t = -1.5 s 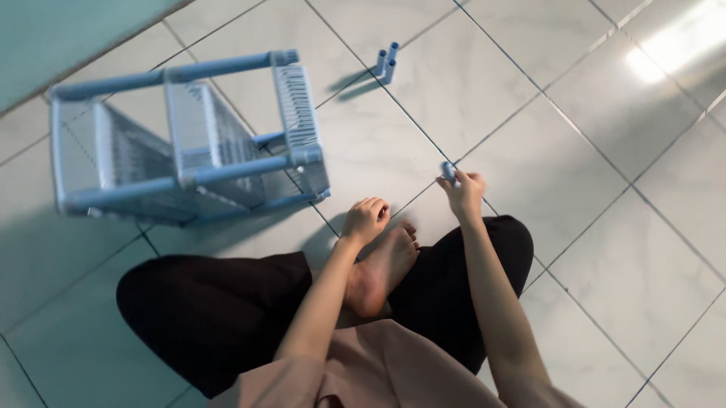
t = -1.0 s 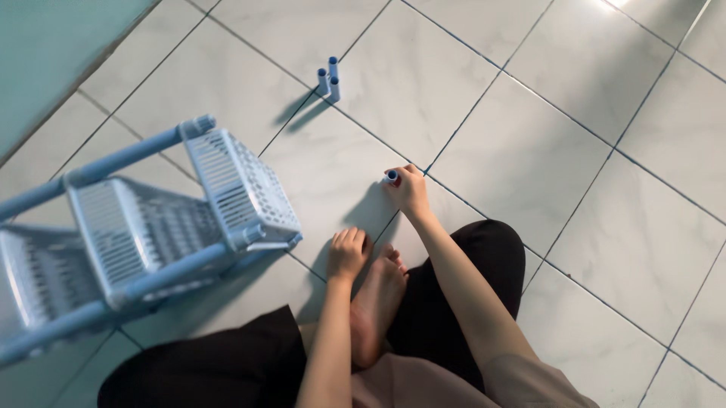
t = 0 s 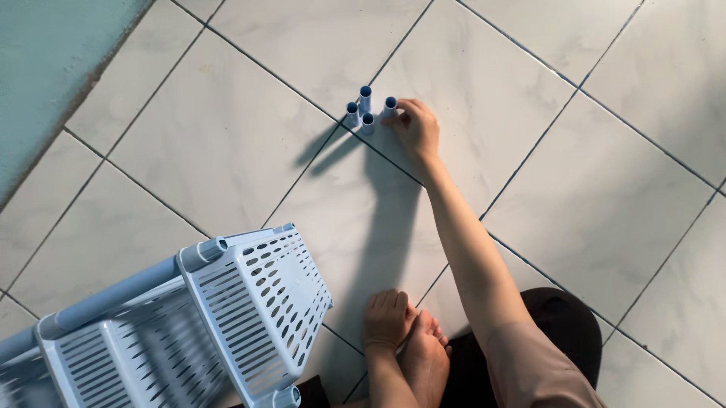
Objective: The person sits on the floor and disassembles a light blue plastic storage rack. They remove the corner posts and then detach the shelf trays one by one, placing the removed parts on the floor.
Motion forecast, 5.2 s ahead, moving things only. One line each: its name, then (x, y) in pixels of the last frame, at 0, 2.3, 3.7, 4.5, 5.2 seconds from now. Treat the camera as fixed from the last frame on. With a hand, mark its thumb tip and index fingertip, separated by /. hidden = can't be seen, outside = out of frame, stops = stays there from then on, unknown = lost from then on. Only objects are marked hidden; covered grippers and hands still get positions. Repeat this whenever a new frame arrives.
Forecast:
light blue plastic storage rack: (153, 334) (153, 334) (153, 334) (165, 311) (181, 290)
light blue slotted shelf tray: (267, 312) (267, 312) (267, 312) (274, 299) (256, 233)
left hand: (405, 301)/(400, 304) (401, 300)/(397, 304) (385, 320)/(382, 314) outside/(241, 397) (298, 376)/(261, 357)
right hand: (390, 119)/(394, 105) (381, 123)/(388, 101) (426, 271)/(425, 252) (354, 323)/(361, 298) (306, 302)/(309, 284)

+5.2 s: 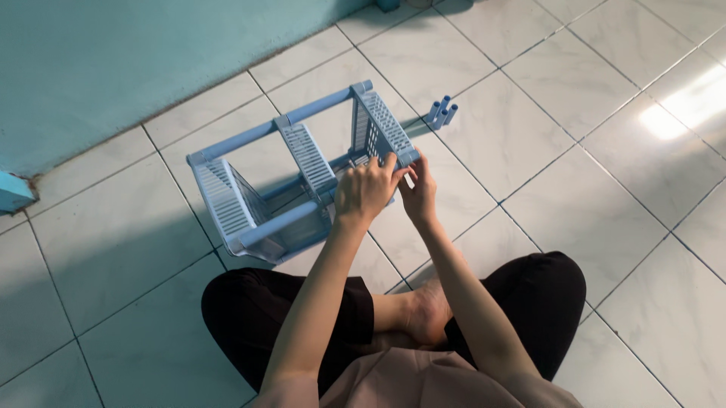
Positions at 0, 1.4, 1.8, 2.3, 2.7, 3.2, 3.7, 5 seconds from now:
left hand: (407, 170)/(386, 163) (411, 170)/(382, 175) (410, 174)/(376, 178) (409, 178)/(387, 163) (410, 170)/(385, 173) (399, 188)/(384, 178) (404, 175)/(388, 163) (407, 176)/(378, 172)

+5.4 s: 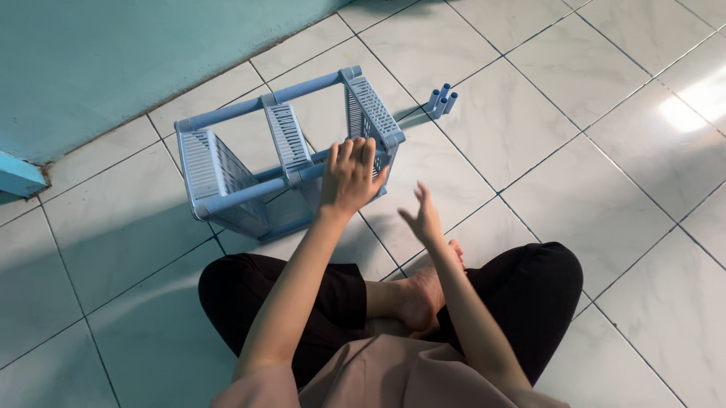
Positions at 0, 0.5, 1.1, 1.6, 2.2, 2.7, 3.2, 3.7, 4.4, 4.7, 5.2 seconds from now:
light blue plastic storage rack: (289, 153) (292, 156) (292, 156) (303, 151) (310, 154) (318, 163) (313, 152) stops
light blue slotted shelf tray: (370, 119) (376, 131) (376, 131) (387, 134) (385, 131) (385, 139) (379, 120) (378, 121) (378, 124) stops
left hand: (383, 169)/(371, 151) (360, 229)/(356, 208) (344, 223)/(340, 206) (360, 219)/(358, 212) (363, 211)/(365, 205) (368, 204)/(364, 194) (404, 183)/(388, 168) (405, 182)/(382, 178) (405, 181)/(379, 184) (408, 181)/(379, 187) (398, 193)/(371, 194)
right hand: (399, 214)/(419, 185) (397, 240)/(395, 225) (397, 240)/(395, 223) (399, 218)/(406, 195) (407, 211)/(414, 188) (402, 208)/(411, 181) (391, 183)/(406, 156) stops

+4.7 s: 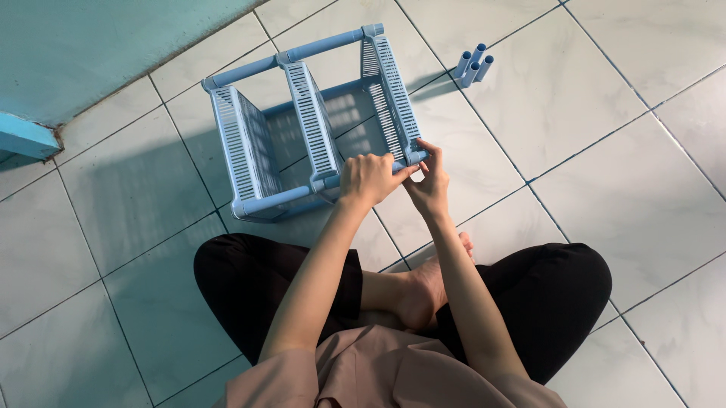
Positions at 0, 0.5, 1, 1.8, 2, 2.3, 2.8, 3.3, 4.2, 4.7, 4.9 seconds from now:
light blue plastic storage rack: (314, 125) (314, 125) (310, 124) (310, 124) (311, 126) (308, 124) (306, 131) stops
light blue slotted shelf tray: (391, 96) (390, 98) (387, 95) (386, 95) (388, 99) (385, 97) (387, 103) (386, 109) (407, 115) (414, 108) (412, 106)
left hand: (419, 170)/(386, 172) (407, 180)/(378, 178) (380, 174)/(370, 161) (369, 173)/(362, 174) (369, 182)/(365, 167) (367, 225)/(374, 207) (360, 205)/(365, 188) (353, 200)/(360, 188) (371, 176)/(371, 157) (413, 166)/(377, 149) (414, 167)/(375, 154)
right hand: (398, 170)/(419, 140) (399, 170)/(421, 141) (398, 169)/(418, 140) (396, 170)/(416, 139) (396, 172)/(419, 140) (399, 193)/(424, 157) (401, 200)/(408, 174) (397, 186)/(410, 158) (401, 173)/(432, 138) (406, 164)/(440, 128) (405, 164)/(440, 128)

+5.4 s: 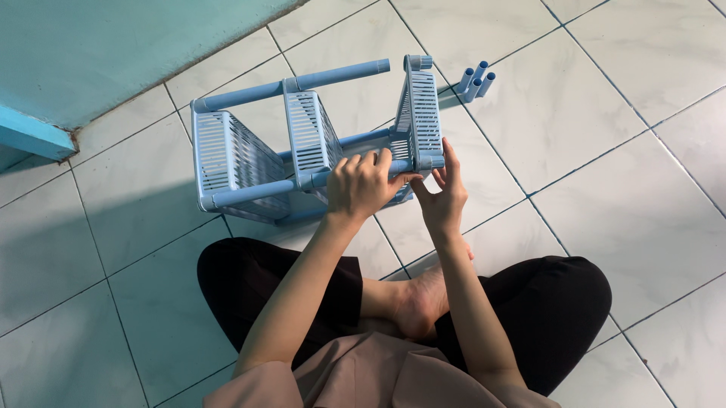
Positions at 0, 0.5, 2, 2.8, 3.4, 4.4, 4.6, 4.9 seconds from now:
light blue plastic storage rack: (312, 145) (313, 144) (314, 141) (313, 127) (317, 134) (317, 116) (317, 121) (320, 125)
light blue slotted shelf tray: (420, 118) (419, 117) (420, 120) (415, 117) (411, 121) (402, 100) (396, 104) (399, 108)
left hand: (419, 178)/(383, 161) (419, 175)/(382, 161) (367, 216)/(366, 193) (370, 210)/(372, 198) (371, 213)/(371, 197) (362, 192)/(366, 168) (360, 181)/(363, 155) (378, 188)/(369, 165)
right hand: (410, 175)/(445, 140) (410, 175)/(441, 143) (404, 204)/(416, 183) (414, 197)/(426, 177) (418, 203)/(428, 175) (401, 199)/(422, 172) stops

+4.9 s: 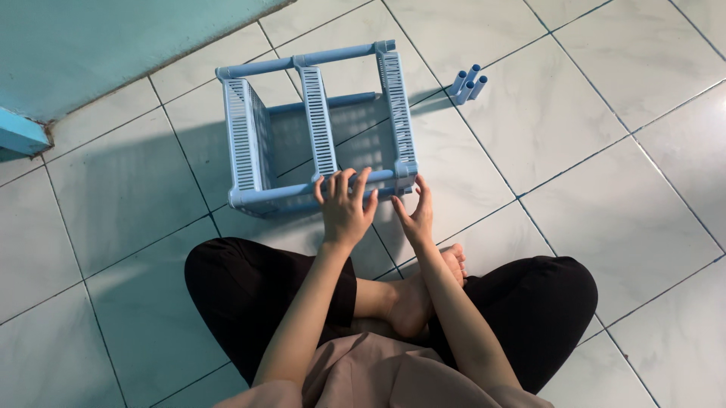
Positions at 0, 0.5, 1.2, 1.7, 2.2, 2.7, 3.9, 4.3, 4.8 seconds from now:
light blue plastic storage rack: (318, 128) (321, 136) (320, 135) (319, 135) (319, 136) (317, 136) (315, 137) (301, 142) (295, 144)
light blue slotted shelf tray: (396, 113) (400, 118) (400, 116) (399, 116) (398, 117) (397, 117) (398, 116) (416, 120) (421, 125)
left hand: (375, 191)/(366, 168) (405, 191)/(390, 176) (409, 187)/(390, 176) (411, 188)/(391, 177) (411, 188)/(388, 181) (415, 193)/(381, 189) (416, 186)/(387, 183) (409, 185)/(385, 181) (404, 180)/(380, 180)
right hand: (394, 199)/(419, 175) (396, 190)/(426, 155) (398, 190)/(421, 154) (397, 191)/(422, 154) (397, 192)/(423, 154) (400, 191)/(423, 154) (401, 191)/(426, 152) (425, 180)/(453, 154) (442, 179)/(462, 161)

